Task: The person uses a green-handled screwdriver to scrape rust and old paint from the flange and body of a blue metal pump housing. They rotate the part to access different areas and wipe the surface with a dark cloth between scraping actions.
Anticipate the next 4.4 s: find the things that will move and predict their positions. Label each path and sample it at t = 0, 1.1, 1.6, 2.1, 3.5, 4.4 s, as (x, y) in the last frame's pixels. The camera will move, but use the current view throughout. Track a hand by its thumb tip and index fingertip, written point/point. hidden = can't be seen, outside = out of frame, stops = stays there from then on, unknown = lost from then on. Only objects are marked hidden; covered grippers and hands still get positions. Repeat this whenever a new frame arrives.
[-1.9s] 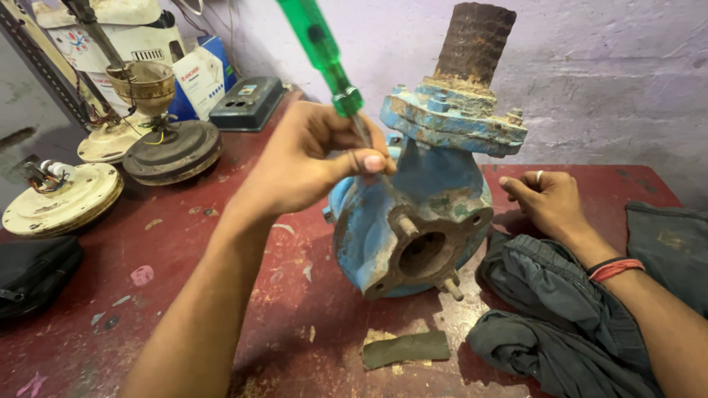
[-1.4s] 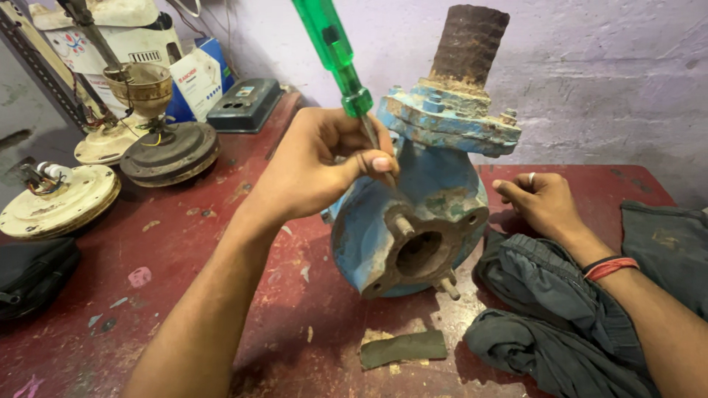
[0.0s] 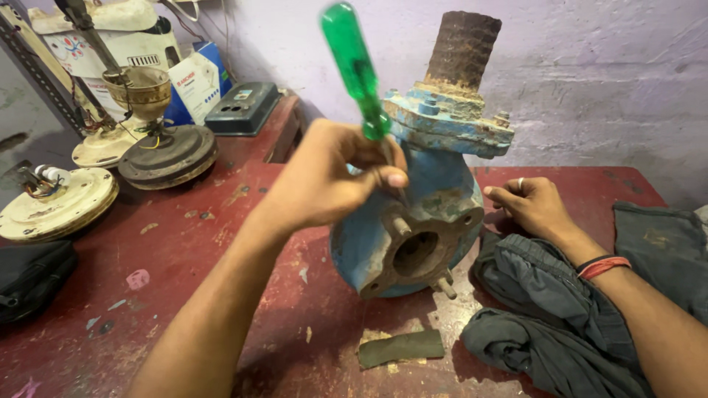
green-handled screwdriver: (373, 115) (383, 117) (371, 103) (389, 110) (543, 169) (519, 179)
left hand: (398, 179)/(398, 180) (404, 186)/(406, 185) (402, 171)/(402, 171) (406, 183)/(411, 179) (385, 135)/(392, 153) (375, 135)/(388, 153)
right hand: (492, 190)/(498, 208) (489, 191)/(497, 209) (493, 191)/(496, 205) (532, 173)/(533, 188) (554, 173)/(527, 166) (533, 180)/(524, 168)

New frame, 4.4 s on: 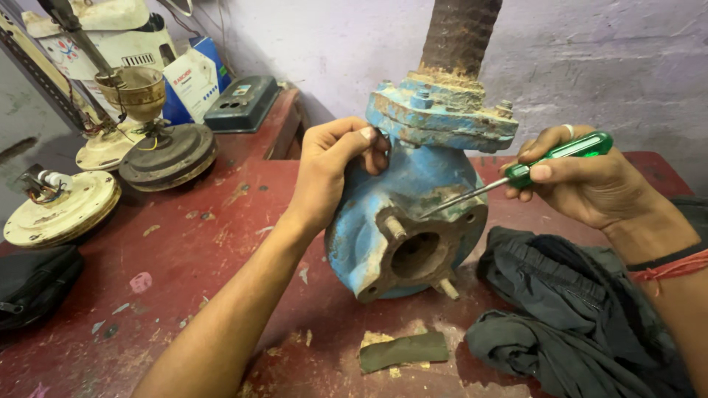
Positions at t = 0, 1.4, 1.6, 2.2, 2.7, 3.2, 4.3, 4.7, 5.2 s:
green-handled screwdriver: (525, 172) (528, 172) (534, 168) (533, 168) (525, 173) (524, 174) (548, 164) (539, 168) (534, 179)
right hand: (541, 173)/(531, 161) (546, 169)/(541, 160) (544, 168)/(539, 158) (547, 169)/(538, 157) (546, 171)/(541, 162) (542, 173)/(538, 162) (558, 162)/(554, 158) (561, 162)/(558, 157) (524, 181)/(526, 174)

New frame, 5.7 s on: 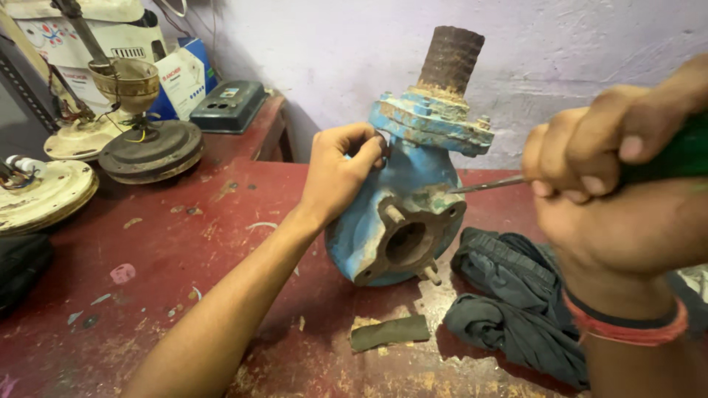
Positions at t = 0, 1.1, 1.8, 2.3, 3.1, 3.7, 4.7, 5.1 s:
green-handled screwdriver: (625, 168) (585, 203) (533, 203) (559, 209) (574, 209) (548, 207) (583, 214) (534, 207)
right hand: (696, 120)/(595, 168) (631, 144)/(552, 200) (614, 184)/(538, 202) (606, 160)/(549, 203) (602, 163)/(553, 206) (588, 154)/(536, 194) (600, 171)/(555, 214) (584, 157)/(527, 185)

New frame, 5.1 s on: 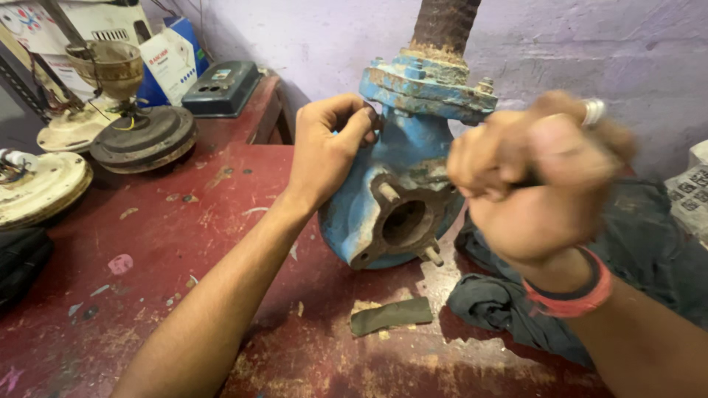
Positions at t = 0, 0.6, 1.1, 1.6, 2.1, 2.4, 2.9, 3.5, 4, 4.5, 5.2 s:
green-handled screwdriver: (531, 177) (543, 178) (523, 181) (567, 208) (557, 175) (563, 167) (541, 174) (533, 157) (580, 108) (626, 221) (512, 233)
left hand: (370, 110)/(377, 125) (371, 109)/(376, 126) (372, 109)/(378, 126) (373, 110)/(377, 126) (371, 108)/(374, 125) (369, 108)/(373, 125) (370, 108)/(372, 126) (371, 109)/(377, 125) (369, 109)/(375, 123) (375, 115)/(374, 117) (455, 241)/(437, 235)
right hand: (589, 116)/(525, 153) (574, 133)/(536, 178) (557, 142)/(536, 181) (567, 146)/(546, 198) (579, 97)/(538, 158) (586, 117)/(542, 166) (576, 150)/(548, 190) (604, 88)/(554, 151) (625, 57)/(573, 124) (610, 213)/(600, 216) (482, 221)/(506, 227)

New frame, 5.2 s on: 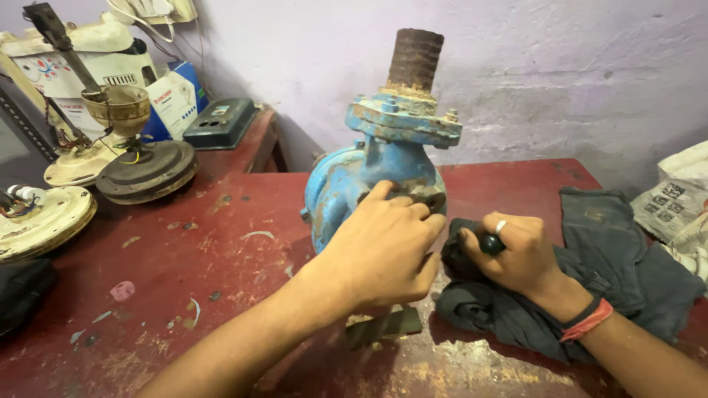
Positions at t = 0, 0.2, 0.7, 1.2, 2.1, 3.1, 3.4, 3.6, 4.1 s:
green-handled screwdriver: (491, 243) (498, 242) (530, 223) (520, 229) (518, 238) (505, 244) stops
dark cloth: (514, 310) (514, 310) (513, 312) (498, 336) (518, 338) (446, 282) (447, 309) (443, 311) (459, 326)
left hand: (435, 251)/(418, 246) (474, 339)/(489, 313) (470, 354)/(477, 331) (479, 352)/(450, 316) (484, 311)/(484, 261) (384, 202)/(372, 194) (420, 255)/(418, 235) (409, 237)/(406, 221) (434, 249)/(426, 231)
right hand: (464, 234)/(486, 239) (471, 232)/(485, 234) (500, 203)/(505, 214) (542, 188)/(527, 210) (522, 199)/(521, 219) (507, 202)/(504, 221) (507, 203)/(505, 221) (508, 204)/(503, 223) (506, 201)/(499, 220)

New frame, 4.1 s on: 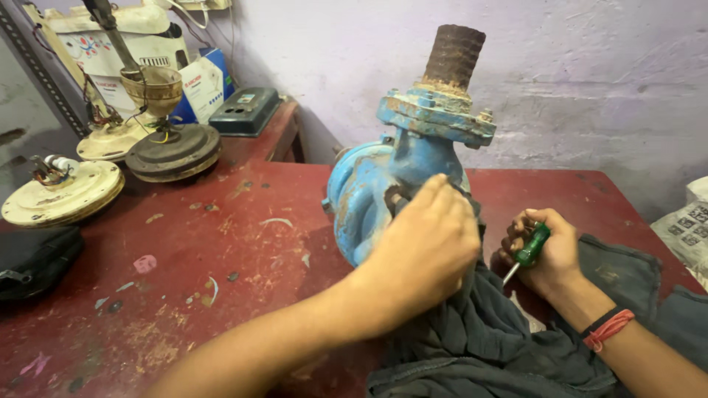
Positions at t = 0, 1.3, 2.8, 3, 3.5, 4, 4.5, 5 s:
green-handled screwdriver: (525, 254) (526, 255) (638, 140) (647, 48) (521, 29) (523, 29) (568, 33) (565, 37)
blue metal pump housing: (415, 164) (415, 164) (412, 167) (412, 170) (410, 163) (429, 160) (455, 159) (448, 162)
dark cloth: (481, 329) (482, 314) stops
left hand: (460, 250)/(453, 231) (370, 227)/(361, 145) (418, 218)/(406, 145) (417, 221)/(408, 145) (422, 222)/(410, 136) (444, 216)/(405, 127) (474, 207)/(443, 125) (437, 213)/(436, 145)
right hand: (532, 211)/(524, 229) (535, 211)/(523, 230) (686, 87)/(644, 116) outside/(642, 33) (485, 24)/(497, 25) (463, 52)/(499, 30) (512, 48)/(556, 28) (510, 44)/(546, 34)

